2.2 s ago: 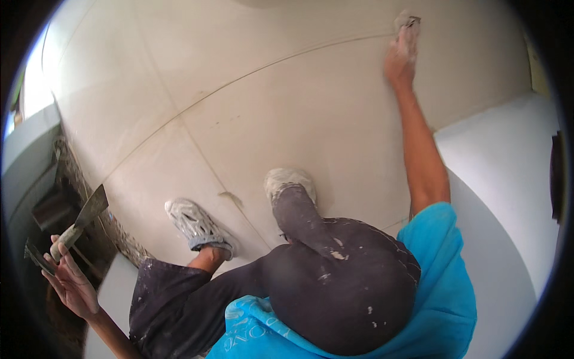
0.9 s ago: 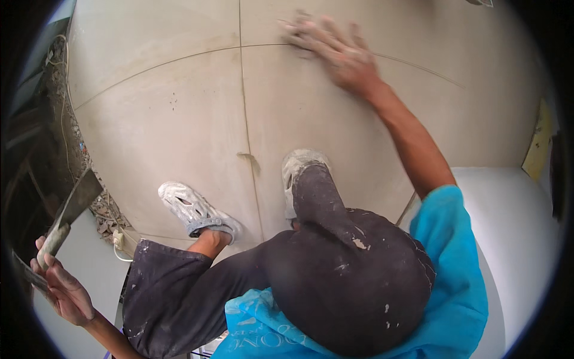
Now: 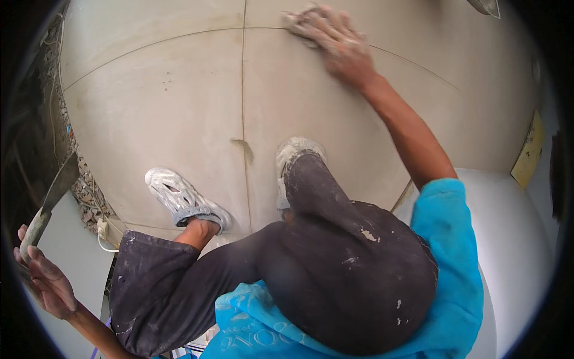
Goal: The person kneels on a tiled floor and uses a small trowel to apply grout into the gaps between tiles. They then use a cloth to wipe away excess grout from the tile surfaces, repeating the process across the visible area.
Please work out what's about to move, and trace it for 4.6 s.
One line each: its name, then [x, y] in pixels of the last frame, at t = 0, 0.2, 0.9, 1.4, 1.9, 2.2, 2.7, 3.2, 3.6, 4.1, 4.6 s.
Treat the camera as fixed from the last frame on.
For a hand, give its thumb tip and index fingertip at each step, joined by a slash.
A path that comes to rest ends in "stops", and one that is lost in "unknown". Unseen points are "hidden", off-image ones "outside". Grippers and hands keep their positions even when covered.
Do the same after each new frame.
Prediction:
dirty beige cloth rag: [305, 23] [273, 7] [459, 78] [246, 29] [266, 35] [364, 56] [339, 78] [346, 71] [348, 54] [386, 45] [462, 87]
metal putty knife with handle: [50, 199] [54, 205] [53, 182] [56, 177] [53, 181] [63, 181] [59, 178] [61, 176] [62, 164] [58, 178] [58, 184]
right hand: [318, 40]/[291, 26] [302, 5]/outside [442, 82]/[451, 75] [278, 50]/[274, 23] [277, 74]/[275, 46] [352, 86]/[350, 63] [354, 99]/[352, 76] [353, 81]/[348, 62] [357, 75]/[351, 57] [349, 53]/[368, 37] [433, 88]/[445, 83]

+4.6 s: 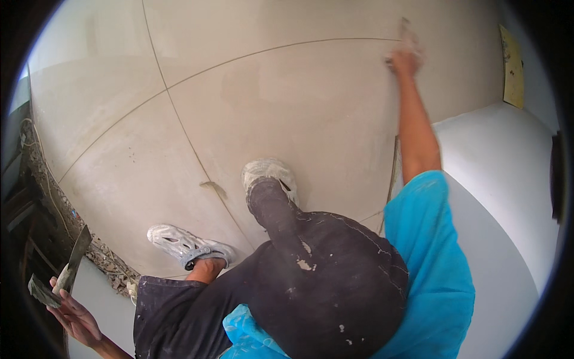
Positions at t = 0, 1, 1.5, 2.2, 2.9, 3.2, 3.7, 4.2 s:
dirty beige cloth rag: [406, 36] [296, 31] [174, 85] [130, 171] [143, 106] [97, 131] [60, 167] [70, 191]
metal putty knife with handle: [76, 259] [79, 268] [116, 308] [120, 282] [115, 267] [123, 286] [142, 296] [149, 320]
square rubber grout spreader: [46, 297] [51, 302] [95, 348] [98, 316] [96, 302] [109, 315] [132, 328] [142, 333]
right hand: [378, 52]/[388, 41] [280, 45]/[290, 22] [200, 98]/[189, 78] [152, 158]/[140, 160] [179, 114]/[157, 94] [127, 143]/[107, 122] [73, 172]/[61, 167] [82, 192]/[68, 187]

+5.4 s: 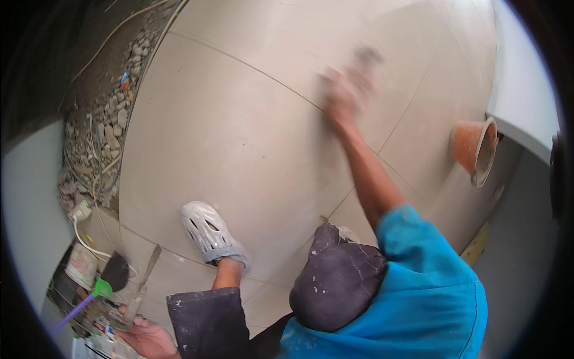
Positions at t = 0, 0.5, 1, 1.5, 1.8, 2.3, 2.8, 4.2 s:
dirty beige cloth rag: [363, 67] [388, 81] [147, 92] [436, 118] [338, 58] [158, 158] stops
metal putty knife with handle: [145, 278] [143, 273] [137, 252] [121, 226] [111, 98] [149, 76] [334, 132] [263, 81]
square rubber grout spreader: [112, 316] [109, 317] [93, 309] [75, 251] [57, 121] [100, 67] [254, 81] [410, 171]
left hand: [117, 333]/[103, 311] [114, 333]/[108, 304] [101, 320]/[102, 290] [74, 269]/[86, 246] [46, 160]/[63, 121] [80, 106]/[105, 74] [186, 101]/[264, 79] [242, 164]/[229, 95]
right hand: [337, 71]/[362, 54] [366, 112]/[377, 83] [150, 109]/[135, 83] [426, 134]/[435, 115] [325, 79]/[335, 56] [207, 121]/[213, 88] [322, 134]/[294, 99] [419, 196]/[425, 170]

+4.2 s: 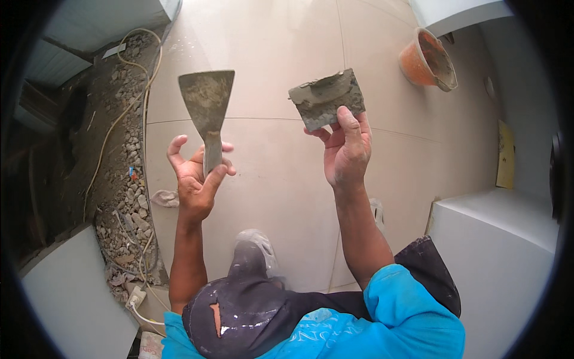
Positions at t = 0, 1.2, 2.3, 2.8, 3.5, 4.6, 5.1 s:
metal putty knife with handle: [209, 112] [263, 137] [256, 155] [259, 151] [244, 144] [246, 166] [168, 169]
square rubber grout spreader: [327, 101] [300, 124] [314, 131] [296, 139] [312, 151] [283, 159] [343, 126]
left hand: [223, 165]/[197, 130] [252, 151]/[248, 169] [250, 167]/[255, 180] [250, 163]/[258, 178] [234, 155]/[233, 136] [229, 162]/[242, 147] [189, 172]/[190, 169]
right hand: [346, 110]/[340, 94] [306, 132]/[303, 116] [323, 142]/[320, 127] [306, 150]/[305, 132] [326, 150]/[317, 135] [295, 152]/[287, 135] [352, 129]/[348, 113]

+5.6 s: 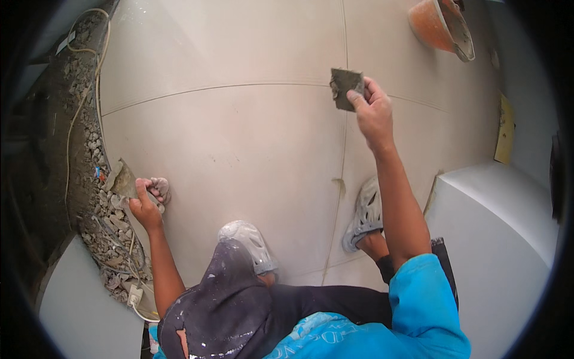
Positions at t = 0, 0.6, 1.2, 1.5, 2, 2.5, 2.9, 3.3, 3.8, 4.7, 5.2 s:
dirty beige cloth rag: [158, 189] [152, 194] [144, 196] [138, 198] [130, 200] [125, 205] [119, 205] [115, 208] stops
metal putty knife with handle: [126, 183] [123, 202] [127, 201] [127, 198] [129, 197] [131, 199] [133, 195] [136, 194] [137, 194] [131, 192] [133, 188]
square rubber grout spreader: [347, 89] [257, 100] [214, 103] [209, 103] [156, 112] [195, 105] [158, 93] [131, 118] [113, 129] [147, 87] [114, 105]
left hand: [137, 180]/[150, 183] [138, 196]/[148, 194] [139, 197]/[147, 192] [142, 196]/[149, 192] [143, 196]/[150, 191] [144, 197]/[152, 193] [148, 196]/[153, 190] stops
right hand: [350, 91]/[350, 79] [271, 107]/[265, 91] [222, 109]/[223, 92] [224, 111]/[214, 95] [166, 127]/[163, 111] [210, 112]/[208, 94] [161, 101]/[168, 96] [143, 125]/[134, 114] [119, 128]/[116, 123] [159, 93]/[157, 85] [118, 84]/[116, 99]

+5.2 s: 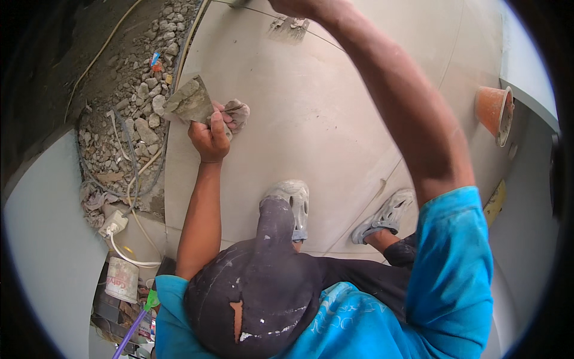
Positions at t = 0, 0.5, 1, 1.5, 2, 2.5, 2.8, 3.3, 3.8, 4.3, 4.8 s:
dirty beige cloth rag: [236, 115] [229, 117] [229, 118] [227, 118] [225, 120] [225, 119] [226, 120] [227, 121] [228, 118] [224, 116] [216, 118]
metal putty knife with handle: [194, 103] [188, 109] [187, 107] [185, 109] [183, 111] [182, 112] [185, 111] [187, 112] [185, 109] [183, 108] [175, 110]
square rubber grout spreader: [239, 3] [332, 34] [228, 14] [369, 83] [310, 57] [282, 27] [258, 29] [203, 36] [326, 46] [235, 11] [404, 110]
left hand: [213, 115]/[219, 111] [210, 117]/[215, 115] [209, 116]/[215, 116] [207, 116]/[213, 117] [205, 117]/[213, 118] [207, 117]/[214, 114] [207, 118]/[212, 112] [208, 120]/[215, 115] [207, 116]/[215, 118] [205, 116]/[214, 116] [198, 114]/[205, 113]
right hand: outside [340, 47]/[336, 34] [253, 1]/[237, 12] [383, 80]/[374, 73] [328, 68]/[327, 53] [290, 37]/[290, 28] [276, 37]/[272, 31] [227, 31]/[216, 34] [341, 44]/[325, 49] [247, 11]/[238, 12] [418, 114]/[411, 106]

